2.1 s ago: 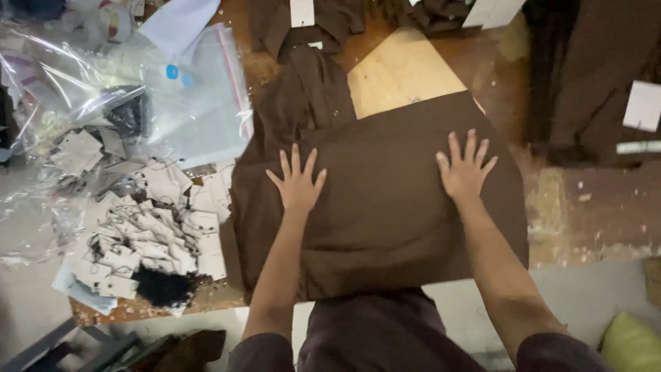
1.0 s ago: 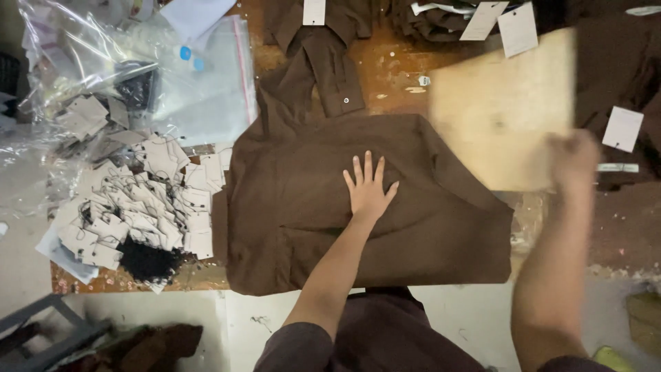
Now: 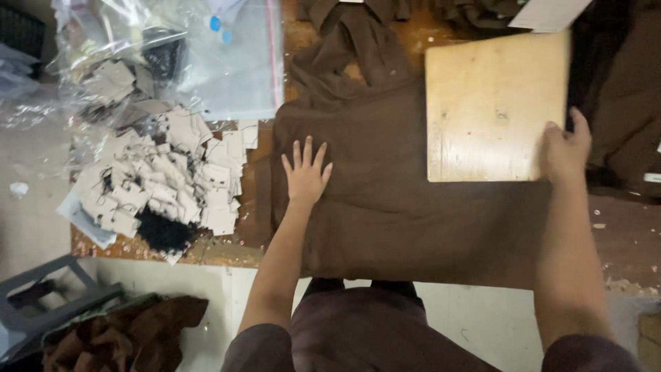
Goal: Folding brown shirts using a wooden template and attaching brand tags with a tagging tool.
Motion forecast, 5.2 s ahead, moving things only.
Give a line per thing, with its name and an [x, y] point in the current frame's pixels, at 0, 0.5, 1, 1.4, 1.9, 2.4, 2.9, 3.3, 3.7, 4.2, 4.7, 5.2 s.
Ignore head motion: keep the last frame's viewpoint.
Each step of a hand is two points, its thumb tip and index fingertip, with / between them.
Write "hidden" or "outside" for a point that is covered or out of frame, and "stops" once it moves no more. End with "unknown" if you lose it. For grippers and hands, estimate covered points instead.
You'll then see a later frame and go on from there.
brown shirt: [413, 196] [413, 196] [413, 196] [404, 201] [417, 213] [417, 187] [415, 188] [416, 165] [414, 162] [391, 194] [368, 210] [396, 212]
square wooden folding board: [496, 109] [311, 219] [259, 188] stops
left hand: [330, 165]/[323, 144] [243, 232]/[234, 213] [233, 243]/[222, 231] [295, 284]/[291, 272] [270, 219]/[251, 194] [268, 262]/[259, 267] [316, 230]/[315, 213] [305, 144]/[290, 148] [310, 111]/[298, 114] [292, 198]/[292, 197] [236, 204]/[244, 193] [295, 217]/[291, 200]
right hand: [549, 126]/[569, 112] [326, 185]/[321, 174] [421, 264]/[435, 254] [433, 297]/[421, 283] [496, 257]/[510, 249] [365, 278]/[374, 257] [429, 173]/[422, 166] [502, 144]/[501, 127] [508, 123]/[512, 113] [392, 99]/[410, 99] [337, 325]/[324, 324] [333, 166]/[332, 154]

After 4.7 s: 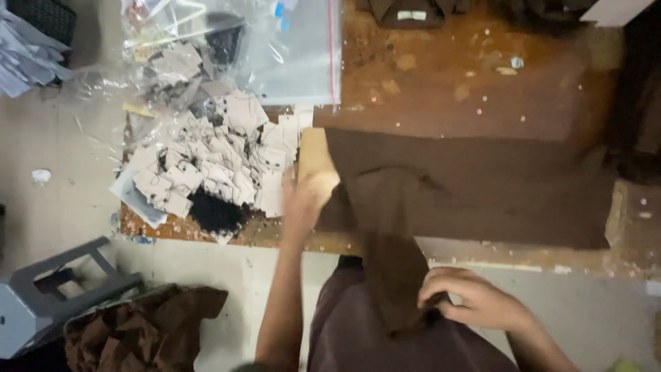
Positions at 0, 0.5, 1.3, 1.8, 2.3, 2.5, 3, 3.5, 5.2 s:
brown shirt: [454, 191] [458, 199] [447, 199] [448, 189] [422, 196] [411, 194] [368, 188] [363, 190] [365, 182]
square wooden folding board: [315, 165] [315, 165] [315, 165] [315, 165] [315, 165] [315, 165] [315, 165] [354, 183] [510, 175]
left hand: [314, 187]/[315, 178] [360, 203]/[351, 188] [543, 231]/[537, 206] [572, 247]/[568, 232] [508, 250]/[480, 242] [532, 258]/[490, 231] [331, 225]/[333, 237] [332, 252]/[333, 261] [341, 220]/[335, 226]
right hand: [436, 298]/[423, 298] [400, 153]/[398, 142] [581, 176]/[595, 161] [563, 168]/[561, 156] [551, 214]/[532, 208] [510, 200]/[497, 196] [323, 162]/[311, 154] [385, 157]/[375, 134] [557, 201]/[587, 203]

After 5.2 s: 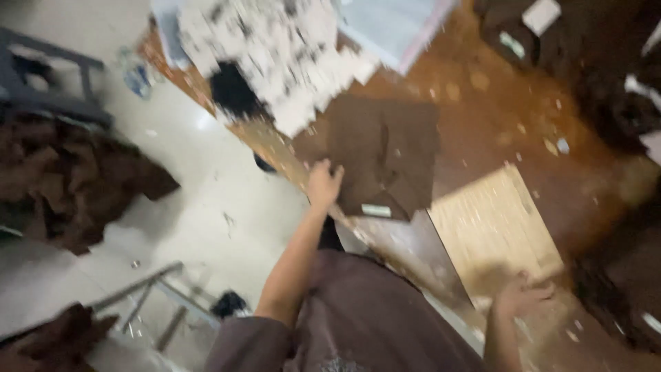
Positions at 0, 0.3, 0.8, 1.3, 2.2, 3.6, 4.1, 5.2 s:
brown shirt: [382, 157] [384, 159] [386, 137] stops
white paper brand tag: hidden hidden [349, 48] [381, 164] hidden hidden hidden hidden
left hand: [343, 170]/[334, 173] [336, 93]/[334, 82] [351, 47]/[348, 50] [388, 146]/[390, 149] [416, 243]/[417, 226] [387, 189]/[389, 188] [379, 168]/[379, 160] [390, 193]/[403, 170]
right hand: [522, 274]/[543, 291] [404, 160]/[419, 148] [379, 124]/[396, 109] [388, 158]/[384, 154] [429, 216]/[421, 214] [386, 196]/[386, 196] [403, 219]/[395, 209] [394, 193]/[392, 194]

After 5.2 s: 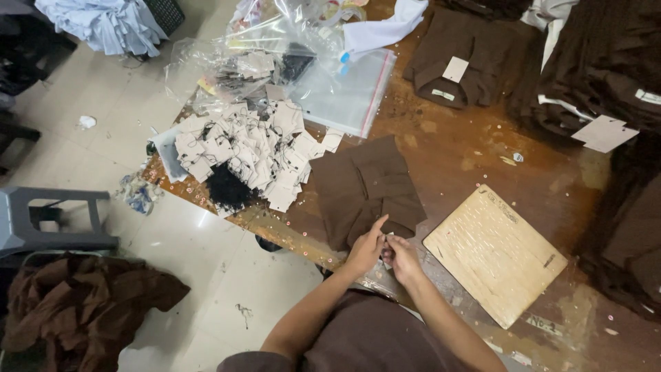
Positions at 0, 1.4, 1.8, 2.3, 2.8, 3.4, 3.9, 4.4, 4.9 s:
brown shirt: [368, 191] [368, 191] [368, 191] [365, 196] [397, 220] outside outside outside outside
white paper brand tag: hidden hidden hidden hidden [388, 229] outside outside outside outside
left hand: [382, 239]/[386, 216] [382, 237]/[387, 217] [384, 238]/[383, 228] [336, 226]/[319, 216] [395, 226]/[381, 212] outside outside outside outside
right hand: [389, 238]/[387, 239] [386, 237]/[383, 239] [385, 242]/[385, 240] [395, 245]/[396, 235] [431, 210]/[436, 208] outside outside outside outside

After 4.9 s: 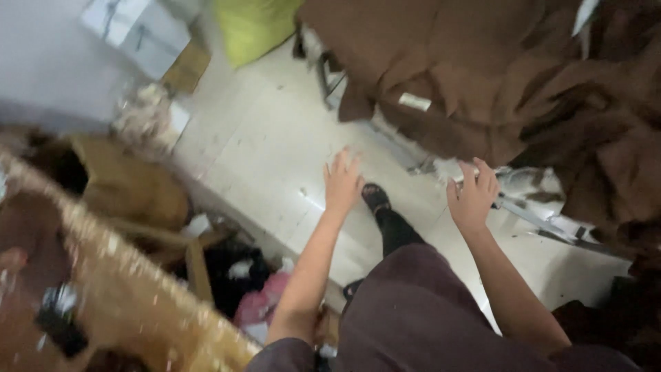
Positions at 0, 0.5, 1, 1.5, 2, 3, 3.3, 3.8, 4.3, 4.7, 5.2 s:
brown shirt: [444, 52] outside [327, 201] outside outside outside outside outside stops
left hand: [361, 174]/[358, 153] [334, 56]/[351, 35] [311, 297]/[315, 292] outside outside outside outside outside outside outside outside
right hand: [452, 175]/[461, 158] [490, 106]/[485, 93] [423, 239]/[414, 236] outside outside outside outside outside unknown

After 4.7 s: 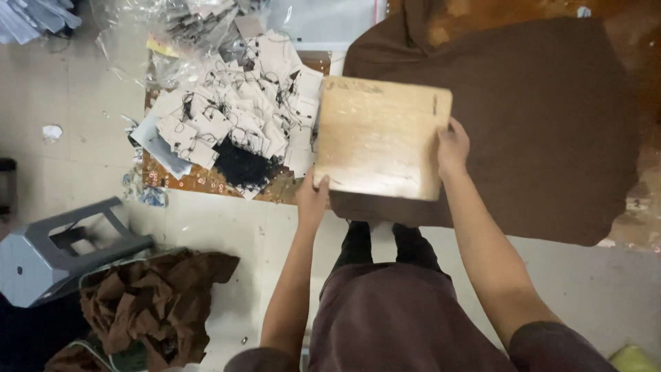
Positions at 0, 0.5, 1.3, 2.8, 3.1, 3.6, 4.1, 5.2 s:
square wooden folding board: [382, 137] [377, 111] stops
brown shirt: [491, 129] [491, 129] [489, 129] [493, 117] [493, 122] [486, 128] [481, 141] [493, 143]
left hand: [331, 177]/[317, 168] [316, 220]/[310, 211] [362, 139]/[344, 115] [386, 148]/[383, 140] [389, 59]/[382, 52] [403, 28]/[399, 23] [375, 129]/[369, 128] [384, 120]/[376, 129]
right hand: [443, 131]/[452, 118] [551, 258]/[548, 260] [641, 207]/[649, 200] [618, 161]/[619, 136] [620, 73]/[624, 59] [603, 60]/[612, 56] [471, 73]/[478, 63] [458, 68]/[478, 44]

